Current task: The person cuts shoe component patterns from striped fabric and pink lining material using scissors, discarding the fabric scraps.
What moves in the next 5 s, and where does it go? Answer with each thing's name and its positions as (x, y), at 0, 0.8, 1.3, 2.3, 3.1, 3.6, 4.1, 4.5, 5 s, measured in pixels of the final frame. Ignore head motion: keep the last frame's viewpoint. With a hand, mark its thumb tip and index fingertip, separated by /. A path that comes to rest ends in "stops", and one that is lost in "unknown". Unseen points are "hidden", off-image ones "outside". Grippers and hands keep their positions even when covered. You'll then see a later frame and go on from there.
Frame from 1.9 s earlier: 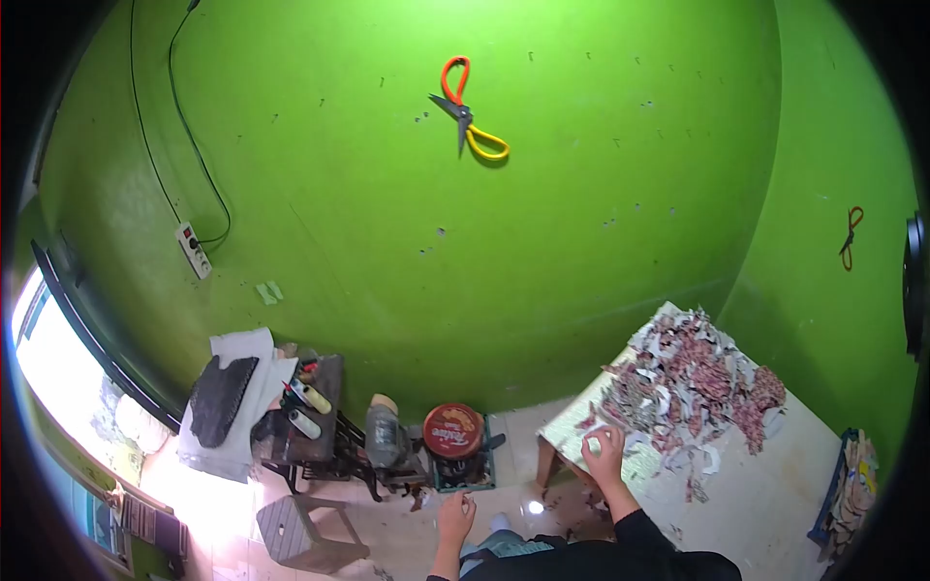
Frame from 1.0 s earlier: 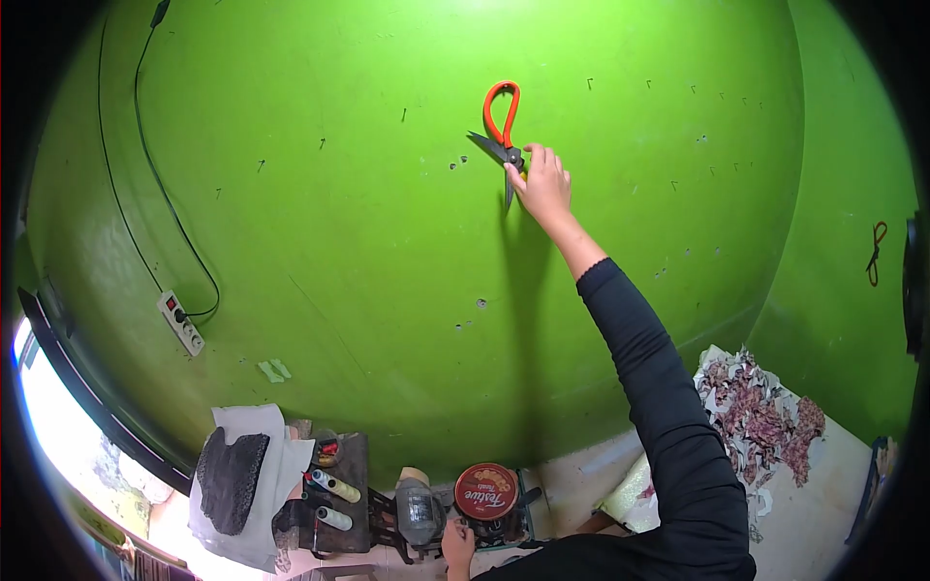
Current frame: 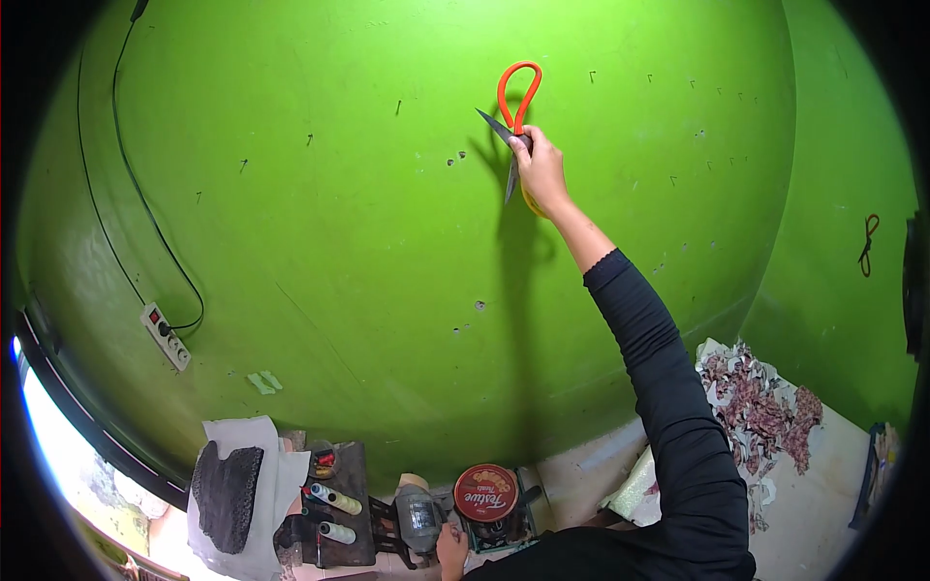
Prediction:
scissors with orange and yellow handles: (519, 141) (700, 377) (802, 518) (805, 535) (794, 533) (793, 525) (800, 520) stops
left hand: (463, 533)/(455, 525) (536, 520)/(537, 510) (714, 557)/(719, 548) (795, 561)/(789, 559) (790, 549)/(784, 550) (792, 533)/(785, 529) (795, 541)/(792, 538) (798, 549)/(796, 546) unknown
right hand: (514, 139)/(523, 135) (713, 387)/(721, 375) (812, 524)/(816, 517) (815, 533)/(817, 532) (795, 556)/(816, 522) (816, 539)/(819, 525) (817, 553)/(824, 545) unknown

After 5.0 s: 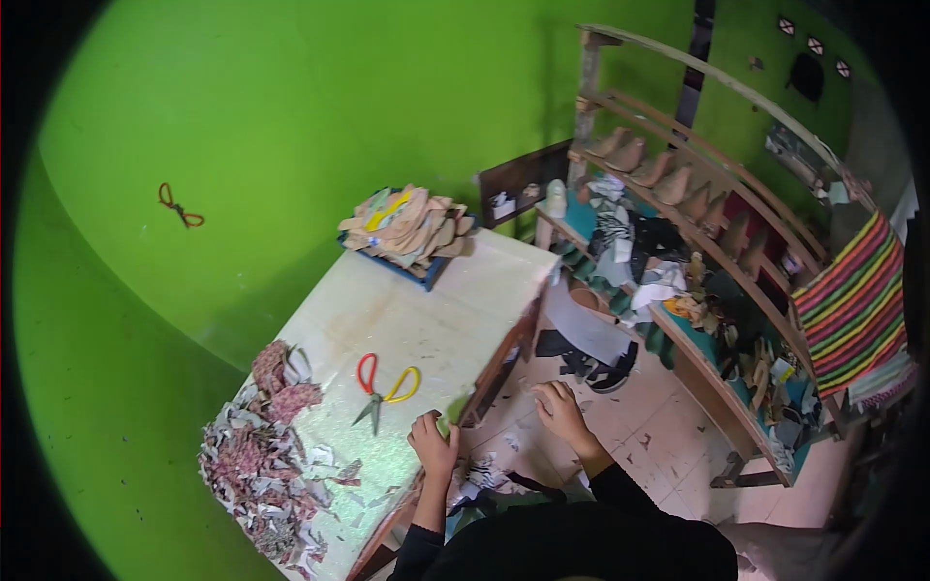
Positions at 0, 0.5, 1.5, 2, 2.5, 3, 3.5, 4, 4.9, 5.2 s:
multicolored striped fabric: (852, 309) (852, 309) (852, 309) (877, 273) (893, 243) (894, 254) (885, 223) (884, 225) (881, 210) (889, 207)
left hand: (453, 425)/(439, 416) (627, 383)/(618, 372) (858, 249)/(853, 232) (886, 195)/(885, 200) unknown
right hand: (541, 402)/(538, 390) (712, 379)/(720, 371) (889, 263)/(897, 256) unknown

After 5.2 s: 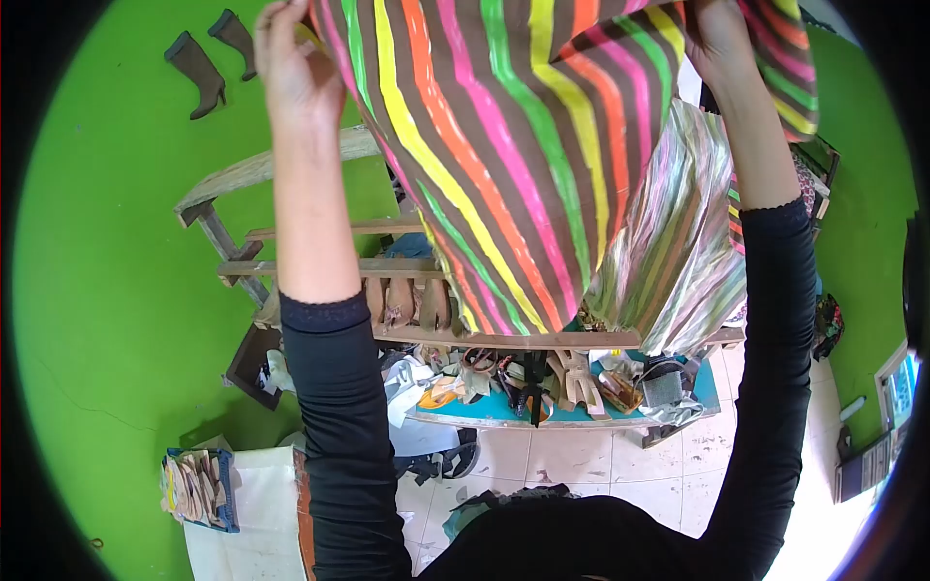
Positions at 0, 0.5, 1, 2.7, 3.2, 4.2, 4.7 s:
multicolored striped fabric: (523, 145) (445, 196) (453, 218) hidden outside outside outside
left hand: (300, 0)/(291, 6) (171, 28)/(149, 32) (250, 135)/(212, 124) unknown
right hand: outside outside (578, 41)/(559, 35) unknown

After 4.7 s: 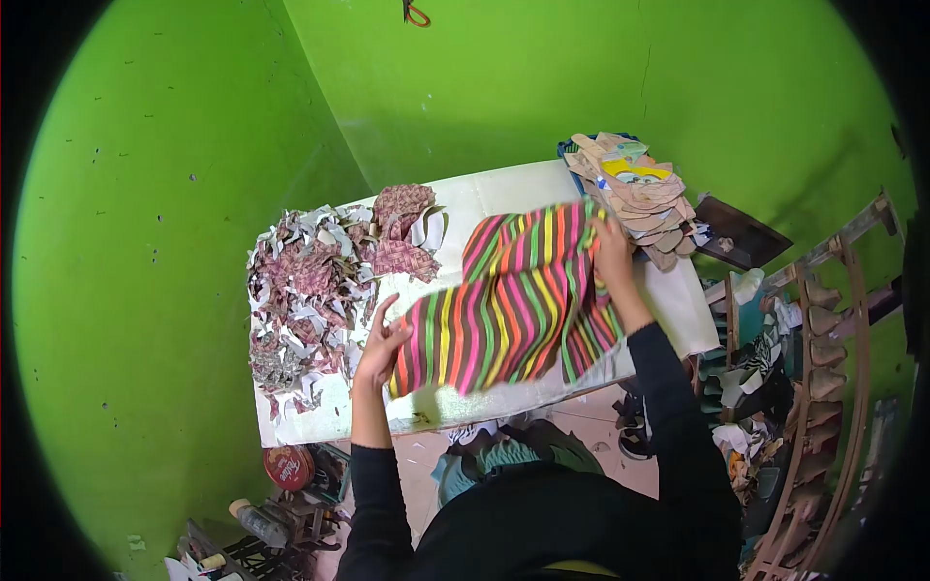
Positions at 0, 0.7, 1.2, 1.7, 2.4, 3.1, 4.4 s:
multicolored striped fabric: (511, 301) (521, 270) (523, 276) (518, 281) (518, 282) (522, 287) (525, 278)
left hand: (412, 331)/(398, 299) (447, 308)/(448, 306) (456, 344)/(458, 339) (427, 346)/(430, 329) (430, 346)/(424, 329) (459, 376)/(467, 360) (441, 341)/(459, 327)
right hand: (601, 240)/(592, 222) (540, 314)/(536, 297) (515, 346)/(517, 326) (523, 367)/(527, 349) (565, 329)/(583, 316) (635, 221)/(635, 200) (652, 174)/(653, 168)

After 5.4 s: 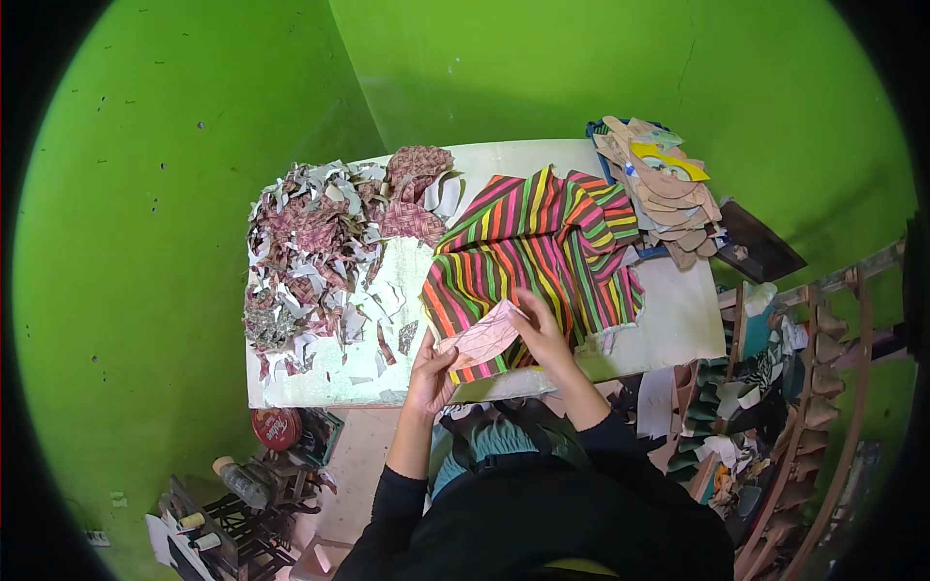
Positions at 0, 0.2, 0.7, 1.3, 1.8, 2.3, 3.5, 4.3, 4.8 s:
pinkish cardboard pattern piece: (481, 337) (472, 346) (488, 350) (467, 362) (470, 365) (472, 366) (449, 342) (451, 334) (447, 333)
left hand: (457, 351)/(448, 315) (437, 341)/(458, 328) (430, 337)/(448, 330) (415, 359)/(438, 345) (420, 367)/(458, 346) (417, 363)/(451, 344) (433, 346)/(448, 339) (436, 339)/(448, 332) (431, 337)/(444, 327)
right hand: (514, 313)/(520, 295) (501, 329)/(494, 328) (522, 336)/(514, 335) (502, 353)/(493, 352) (507, 359)/(498, 356) (505, 359)/(500, 355) (495, 354)/(506, 333) (514, 316)/(521, 294) (515, 304)/(519, 283)

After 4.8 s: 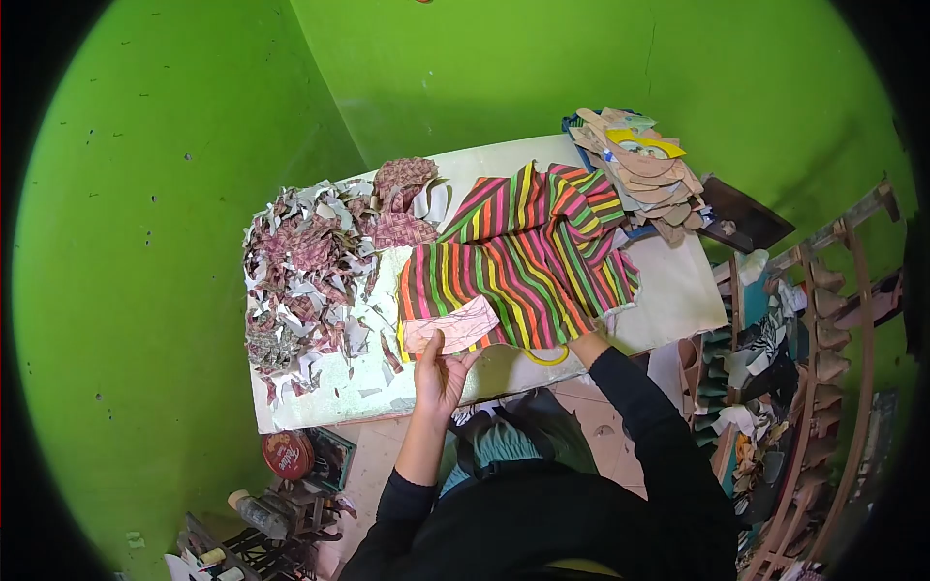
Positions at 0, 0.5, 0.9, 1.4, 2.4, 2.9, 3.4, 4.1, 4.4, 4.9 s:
scissors with orange and yellow handles: (545, 357) (536, 370) (598, 392) (559, 404) (514, 365) (510, 370) (514, 371) (521, 372) (507, 378) (510, 373)
multicolored striped fabric: (516, 257) (517, 256) (516, 255) (521, 252) (529, 249) (527, 249) (530, 247) stops
pinkish cardboard pattern piece: (452, 327) (453, 320) (449, 329) (454, 309) (462, 321) (453, 330) (457, 332) (463, 325) (456, 303) (467, 305)
left hand: (437, 332)/(448, 322) (439, 328)/(451, 316) (436, 332)/(445, 320) (441, 316)/(448, 304) (450, 330)/(457, 317) (438, 339)/(450, 331) (437, 341)/(446, 337) (459, 334)/(453, 320) (452, 313)/(445, 301) (486, 324)/(477, 314)
right hand: (514, 297)/(516, 277) (537, 351)/(541, 330) (607, 402)/(599, 404) (571, 407)/(550, 405) (514, 396)/(505, 390) (511, 404)/(502, 392) (514, 405)/(505, 394) (525, 400)/(499, 397) (515, 409)/(486, 411) (502, 397)/(488, 395)

